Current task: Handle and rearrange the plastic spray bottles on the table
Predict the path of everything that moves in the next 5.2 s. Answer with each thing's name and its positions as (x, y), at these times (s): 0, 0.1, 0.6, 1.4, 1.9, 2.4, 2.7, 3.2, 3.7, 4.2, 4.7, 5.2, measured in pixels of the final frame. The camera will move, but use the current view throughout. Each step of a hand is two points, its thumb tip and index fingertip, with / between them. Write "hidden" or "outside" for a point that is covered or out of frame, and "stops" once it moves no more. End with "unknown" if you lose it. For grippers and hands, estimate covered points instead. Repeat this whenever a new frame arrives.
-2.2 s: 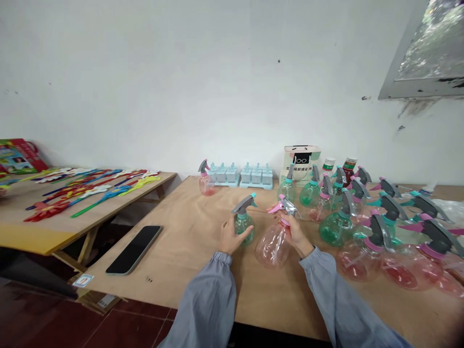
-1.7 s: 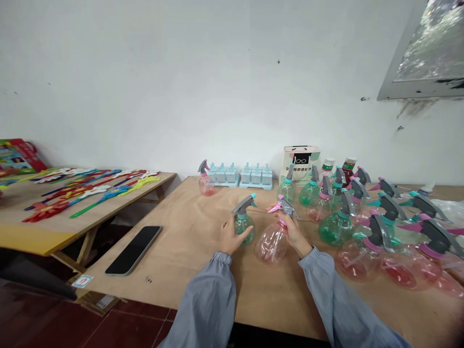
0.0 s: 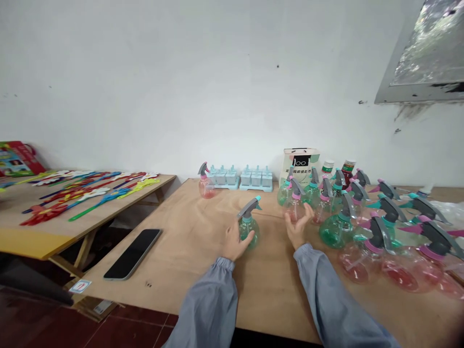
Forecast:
green spray bottle: (249, 227) (253, 228) (270, 236) (273, 235) (284, 244) (282, 251) (282, 250) (281, 242) (283, 243) (310, 225) (308, 228) (306, 232)
pink spray bottle: (207, 185) (207, 185) (206, 184) (218, 200) (243, 228) (243, 228) (243, 228) (244, 228) (244, 228) (243, 228) (247, 232) (248, 232)
left hand: (252, 231)/(244, 216) (255, 233)/(248, 217) (225, 194)/(220, 187) (226, 203)/(225, 196) (250, 235)/(251, 224) (251, 235)/(252, 225) (251, 236)/(251, 225) (249, 235)/(250, 224) (250, 235)/(250, 225) (250, 235)/(251, 223) (246, 238)/(238, 225) unknown
right hand: (283, 214)/(299, 202) (271, 224)/(281, 206) (269, 226)/(282, 204) (272, 227)/(281, 208) (285, 219)/(282, 217) (285, 222)/(281, 221) (285, 221)/(279, 221) (287, 220)/(286, 219) (286, 220)/(284, 220) (304, 212)/(308, 206) (302, 218)/(305, 213) (303, 222)/(303, 219)

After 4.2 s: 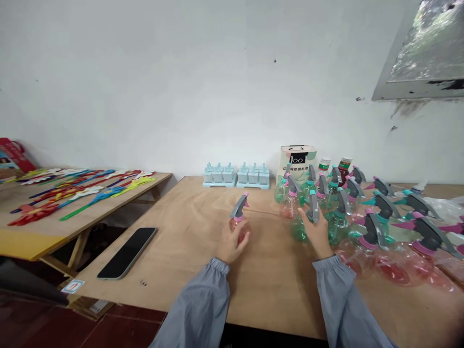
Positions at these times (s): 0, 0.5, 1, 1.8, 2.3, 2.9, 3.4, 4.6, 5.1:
green spray bottle: (305, 222) (303, 225) (302, 229) (299, 229) (299, 228) (299, 228) (299, 228) (298, 230) (294, 231)
pink spray bottle: (239, 226) (243, 231) (243, 231) (244, 230) (249, 237) (249, 234) (246, 229) (194, 205) (197, 192)
left hand: (246, 233)/(247, 221) (242, 236)/(233, 223) unknown
right hand: (299, 210)/(304, 204) (298, 215)/(301, 211) (298, 220)/(299, 217) (296, 220)/(297, 216) (295, 220)/(296, 218) (295, 220)/(296, 217) (296, 220)/(296, 216) (295, 220)/(296, 217) (287, 233)/(294, 217)

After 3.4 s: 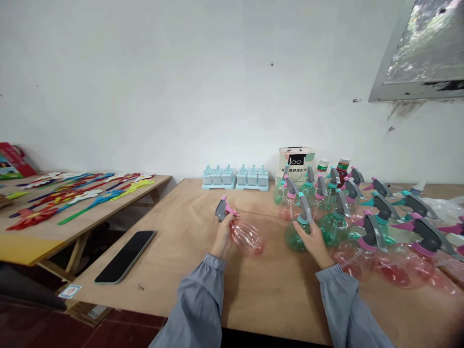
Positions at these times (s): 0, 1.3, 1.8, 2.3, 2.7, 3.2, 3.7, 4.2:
pink spray bottle: (289, 206) (289, 206) (289, 206) (289, 206) (289, 206) (291, 202) (289, 232) (285, 232)
green spray bottle: (298, 230) (298, 232) (293, 233) (287, 233) (262, 240) (251, 242) (251, 251) (251, 256)
pink spray bottle: (244, 232) (193, 208) (195, 195) (200, 184) stops
left hand: (237, 216)/(235, 214) (196, 194)/(194, 192) (201, 199)/(190, 192) (204, 188)/(192, 185) (271, 238)/(260, 201) (260, 230)/(258, 214) (252, 225)/(258, 216) (247, 219)/(256, 219)
right hand: (295, 222)/(296, 218) (294, 222)/(295, 219) (286, 235)/(294, 219) (276, 247)/(292, 223) (266, 260)/(271, 229) (282, 210)/(298, 199) (282, 242)/(295, 222) (278, 243)/(294, 221)

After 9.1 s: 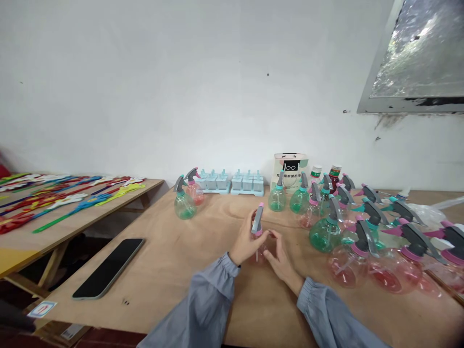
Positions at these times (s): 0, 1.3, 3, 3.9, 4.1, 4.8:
pink spray bottle: (260, 239) (259, 251) (260, 256) (181, 230) (168, 225) (171, 218)
green spray bottle: (277, 196) (289, 231) (290, 232) (289, 232) (288, 232) (282, 237)
left hand: (268, 235)/(263, 212) (262, 225)/(270, 219) (263, 231)/(265, 232) (188, 210)/(184, 207) (170, 210)/(166, 205) (221, 224)/(199, 204)
right hand: (262, 248)/(269, 232) (281, 243)/(296, 230) (280, 244)/(295, 230) (280, 244)/(295, 231) (280, 244)/(294, 231) (271, 250)/(290, 236)

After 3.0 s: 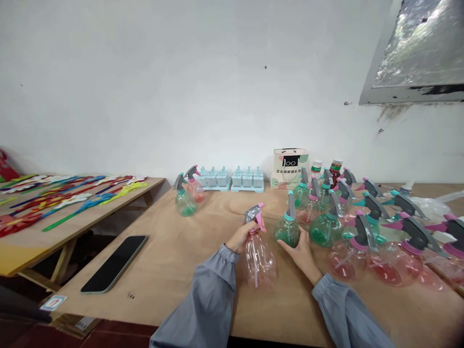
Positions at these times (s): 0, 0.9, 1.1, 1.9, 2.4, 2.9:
pink spray bottle: (258, 251) (182, 227) (169, 222) (170, 215) stops
green spray bottle: (288, 227) (287, 227) (286, 227) (280, 232) (263, 239) (259, 248)
left hand: (262, 226)/(263, 227) (187, 208)/(184, 205) (170, 208)/(166, 203) (220, 220)/(198, 201) (270, 226)/(268, 208) (260, 226)/(263, 213)
right hand: (280, 239)/(295, 226) (279, 239)/(295, 226) (279, 239)/(294, 226) (271, 245)/(290, 231) (272, 254)/(281, 235) unknown

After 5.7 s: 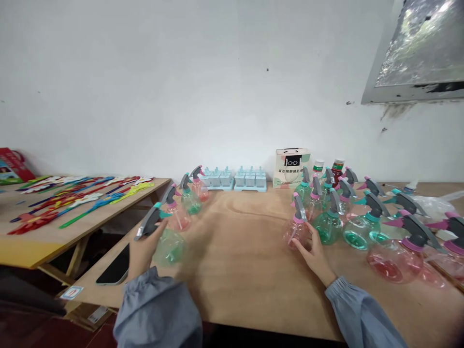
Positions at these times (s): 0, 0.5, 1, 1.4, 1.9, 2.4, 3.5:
pink spray bottle: (297, 230) (298, 230) (290, 232) (271, 237) (258, 240) (263, 243) (262, 251)
green spray bottle: (328, 223) (328, 223) (328, 223) (328, 223) (325, 222) (295, 228) (294, 229)
right hand: (294, 239)/(304, 221) (294, 239)/(304, 222) (288, 242)/(296, 223) (270, 251)/(275, 227) (316, 220)/(339, 210) (289, 233)/(301, 218) (290, 234)/(301, 218)

